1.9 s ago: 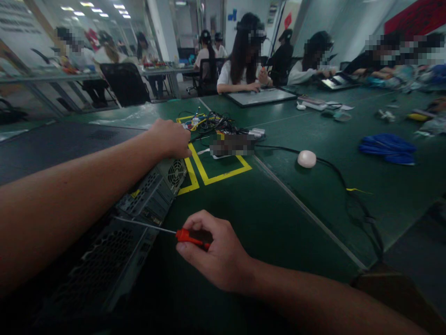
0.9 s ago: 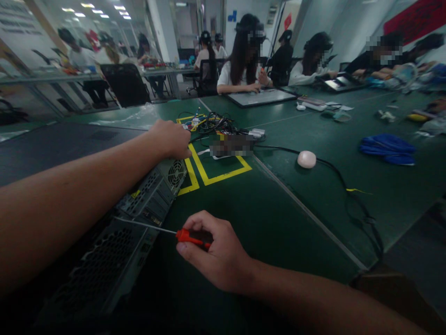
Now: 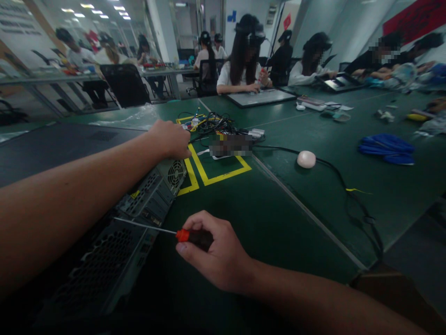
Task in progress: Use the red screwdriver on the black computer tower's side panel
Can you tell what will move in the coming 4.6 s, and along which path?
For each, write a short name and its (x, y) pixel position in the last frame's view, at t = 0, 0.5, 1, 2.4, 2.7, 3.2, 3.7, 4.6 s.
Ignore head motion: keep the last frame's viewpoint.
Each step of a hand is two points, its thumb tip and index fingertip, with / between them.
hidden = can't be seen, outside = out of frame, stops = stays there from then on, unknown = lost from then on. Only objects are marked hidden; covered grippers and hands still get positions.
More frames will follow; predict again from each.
right hand: (171, 251)/(183, 238) (169, 251)/(183, 238) (167, 252)/(182, 239) (174, 240)/(176, 234) (175, 246)/(183, 237) (173, 247)/(183, 237) (174, 247)/(184, 238) (174, 258)/(181, 237)

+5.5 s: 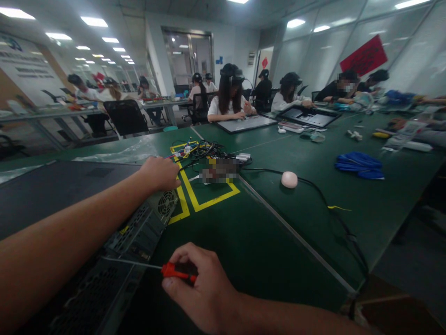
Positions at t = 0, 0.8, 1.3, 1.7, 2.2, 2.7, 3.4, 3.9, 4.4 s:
right hand: (157, 290)/(170, 275) (159, 277)/(165, 278) (158, 289)/(170, 275) (157, 290)/(169, 275) (157, 290)/(169, 276) (157, 289)/(169, 275) (157, 286)/(167, 276) (156, 292)/(168, 272) (157, 285)/(168, 272)

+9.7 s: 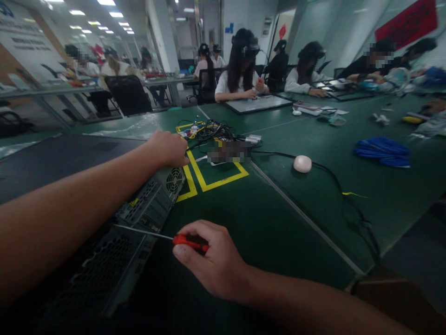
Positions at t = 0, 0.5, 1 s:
red and black screwdriver: (178, 239) (179, 239) (190, 231)
right hand: (162, 252)/(173, 247) (163, 249)/(171, 249) (166, 259)/(180, 241)

